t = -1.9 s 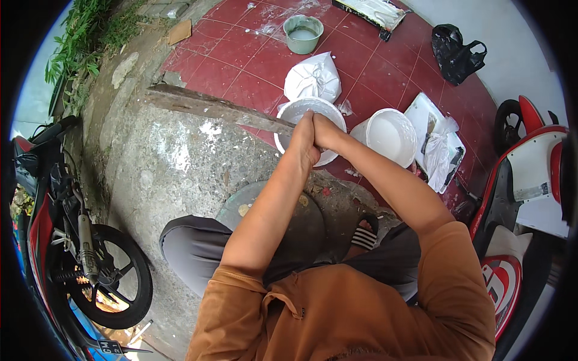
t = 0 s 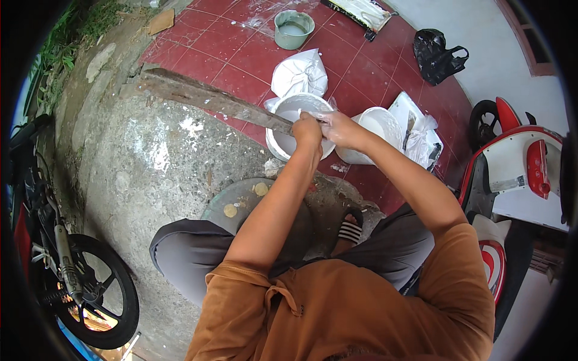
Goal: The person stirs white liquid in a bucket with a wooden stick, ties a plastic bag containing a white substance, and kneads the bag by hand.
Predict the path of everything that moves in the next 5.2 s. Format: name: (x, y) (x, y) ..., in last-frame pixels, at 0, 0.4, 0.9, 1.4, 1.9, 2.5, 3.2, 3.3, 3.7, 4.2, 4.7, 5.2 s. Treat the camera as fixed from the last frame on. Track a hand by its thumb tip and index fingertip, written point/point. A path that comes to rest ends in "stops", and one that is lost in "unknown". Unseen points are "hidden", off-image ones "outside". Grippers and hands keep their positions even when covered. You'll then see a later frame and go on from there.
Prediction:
left hand: (306, 110)/(316, 117) (324, 121)/(304, 124) (314, 119)/(310, 124) (303, 116)/(307, 119) (305, 115)/(310, 116) (301, 111)/(314, 106) (315, 112)/(328, 111) (318, 112)/(331, 108) (324, 116)/(329, 113) (340, 123)/(330, 114) (340, 138)/(330, 120) (298, 113)/(314, 102)
right hand: (319, 126)/(317, 126) (310, 118)/(311, 124) (313, 104)/(313, 116) (367, 124)/(363, 125) (371, 118)/(368, 122) (305, 113)/(301, 123) (320, 134)/(315, 125) (321, 131)/(316, 124) (319, 114)/(318, 113) (319, 114)/(313, 117) (310, 107)/(306, 113) (316, 94)/(310, 109)

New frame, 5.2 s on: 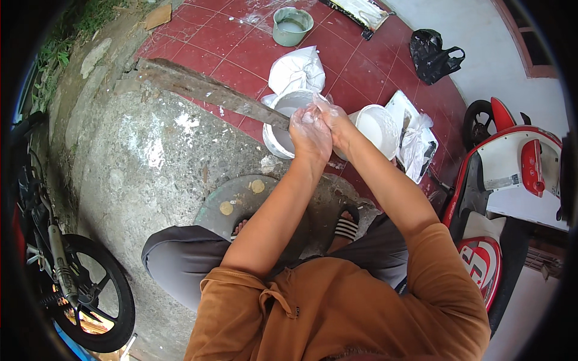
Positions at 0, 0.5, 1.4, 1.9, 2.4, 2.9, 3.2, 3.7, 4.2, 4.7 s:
left hand: (299, 109)/(315, 98) (315, 114)/(317, 113) (304, 108)/(314, 110) (299, 110)/(311, 104) (299, 110)/(308, 113) (296, 111)/(299, 116) (298, 112)/(301, 114) (305, 106)/(315, 105) (289, 105)/(302, 105) (348, 108)/(361, 110)
right hand: (317, 91)/(310, 106) (376, 103)/(369, 106) (335, 107)/(337, 115) (305, 111)/(301, 114) (369, 112)/(363, 116) (367, 125)/(361, 126) (374, 121)/(378, 124) (317, 108)/(307, 109) (300, 120)/(295, 123) (361, 130)/(356, 122)

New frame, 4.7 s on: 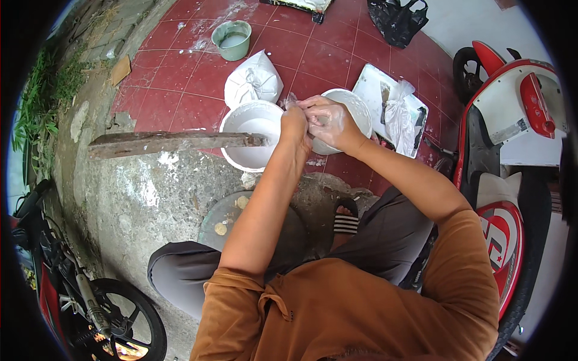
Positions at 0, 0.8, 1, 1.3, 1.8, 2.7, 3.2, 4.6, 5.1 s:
left hand: (296, 103)/(312, 100) (313, 119)/(313, 122) (313, 118)/(313, 121) (316, 117)/(318, 119) (320, 118)/(321, 123) (329, 120)/(323, 122) (306, 113)/(313, 112) (301, 121)/(292, 123) (42, 130)/(64, 120)
right hand: (312, 124)/(304, 117) (319, 129)/(320, 126) (327, 125)/(326, 127) (323, 113)/(319, 117) (320, 136)/(320, 131) (317, 110)/(315, 114) (318, 114)/(311, 119) (339, 119)/(337, 116) (184, 153)/(184, 122)

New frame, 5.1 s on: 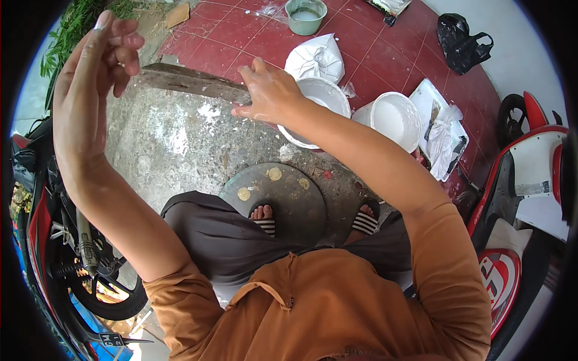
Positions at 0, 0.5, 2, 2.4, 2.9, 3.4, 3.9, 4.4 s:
long wooden stick: (226, 90) (384, 51) (401, 111) (404, 111) (409, 122) (420, 128) (420, 129) (412, 135)
left hand: (106, 26)/(134, 27) (219, 84)/(217, 96) (287, 104)/(284, 100) (289, 106)/(285, 100) (295, 107)/(292, 93) (292, 110)/(290, 96) (295, 109)/(294, 95) (291, 107)/(288, 98)
right hand: (242, 107)/(251, 77) (348, 78)/(357, 68) (341, 113)/(341, 106) (346, 111)/(347, 103) (359, 121)/(356, 113) (373, 127)/(370, 120) (377, 125)/(374, 117) (368, 127)/(365, 116)

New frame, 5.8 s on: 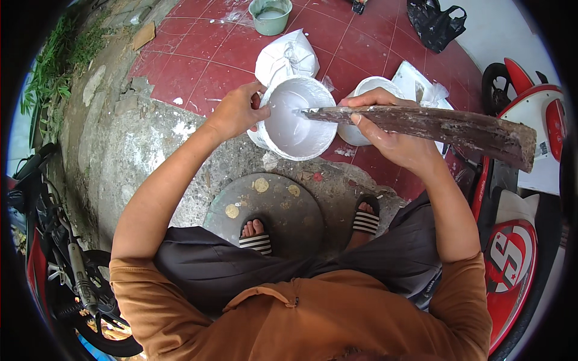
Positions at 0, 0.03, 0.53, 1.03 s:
long wooden stick: (406, 121) (408, 121) (416, 113) (414, 112)
left hand: (267, 110)/(265, 99) (268, 111)/(266, 99) (273, 114)/(271, 99) (280, 117)/(276, 103)
right hand: (356, 119)/(352, 108) (357, 119)/(354, 109) (365, 116)/(361, 107) (366, 117)/(364, 108)

